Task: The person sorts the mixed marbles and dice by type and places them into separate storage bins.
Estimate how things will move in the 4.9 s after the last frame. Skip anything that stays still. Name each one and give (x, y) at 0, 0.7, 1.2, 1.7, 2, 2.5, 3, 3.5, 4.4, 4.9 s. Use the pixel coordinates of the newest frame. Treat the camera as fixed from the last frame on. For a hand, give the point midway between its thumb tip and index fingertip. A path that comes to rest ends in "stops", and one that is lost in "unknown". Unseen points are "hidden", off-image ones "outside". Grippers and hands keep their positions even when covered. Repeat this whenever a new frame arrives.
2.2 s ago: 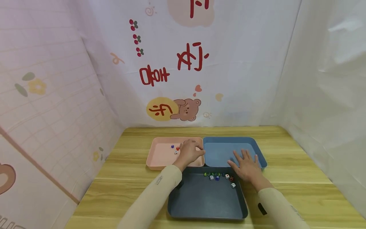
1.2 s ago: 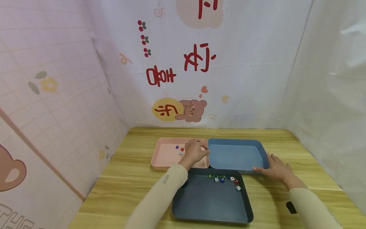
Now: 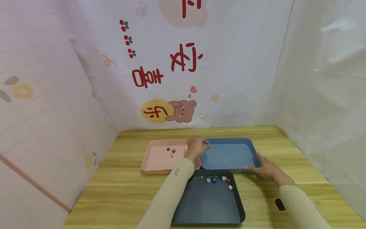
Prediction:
teal glass marble: (210, 146) (202, 155) stops
left hand: (211, 146) (209, 145) (206, 146) (206, 157) (205, 167) (203, 176) (203, 179) (201, 180) (201, 180) (204, 174)

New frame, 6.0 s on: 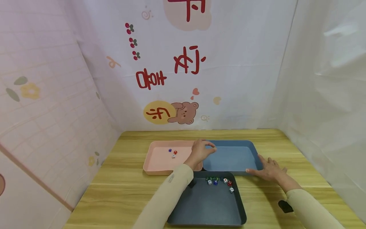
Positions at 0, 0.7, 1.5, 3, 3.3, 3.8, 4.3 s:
light green glass marble: (216, 148) (205, 161) stops
left hand: (217, 149) (215, 145) (208, 144) (208, 180) (208, 181) stops

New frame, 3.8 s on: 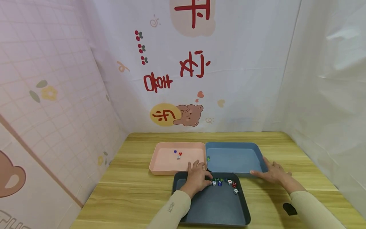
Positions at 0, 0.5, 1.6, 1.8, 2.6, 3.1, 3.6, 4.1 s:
green glass marble: hidden (212, 180) (217, 173) (219, 169) (220, 148) (221, 148) (215, 161) (215, 161)
left hand: (213, 182) (213, 183) (217, 176) (219, 172) (218, 151) stops

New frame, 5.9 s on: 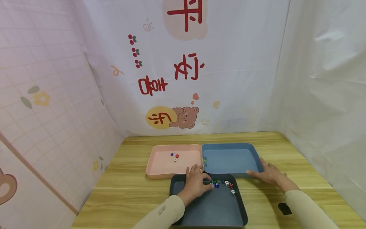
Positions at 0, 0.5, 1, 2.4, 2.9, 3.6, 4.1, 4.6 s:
white die: (212, 185) (211, 184) (211, 184) (207, 179) (208, 186) (208, 185) (206, 178) (201, 167)
left hand: (213, 185) (212, 187) (211, 186) (207, 175) (207, 179) (209, 187) (207, 180) (202, 169)

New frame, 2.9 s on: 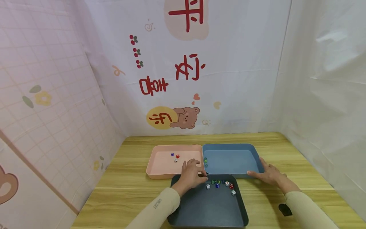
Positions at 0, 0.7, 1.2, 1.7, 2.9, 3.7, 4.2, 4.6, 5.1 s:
white die: (208, 186) (208, 186) (207, 178) (201, 167) (182, 153) (179, 171) stops
left hand: (208, 179) (210, 188) (208, 180) (202, 169) (183, 154) (186, 156) (189, 156) (192, 157) (195, 159)

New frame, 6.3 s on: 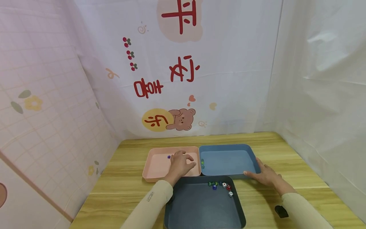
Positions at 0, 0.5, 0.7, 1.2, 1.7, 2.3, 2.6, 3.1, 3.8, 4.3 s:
dark green glass marble: (210, 184) (210, 184) (210, 184) (210, 184) (210, 184) (211, 185) (212, 185) (207, 168) (207, 155) (204, 160)
left hand: (195, 164) (199, 164) (200, 165) (208, 174) (210, 184) (211, 188) (213, 188) (208, 170) (208, 157) (202, 149)

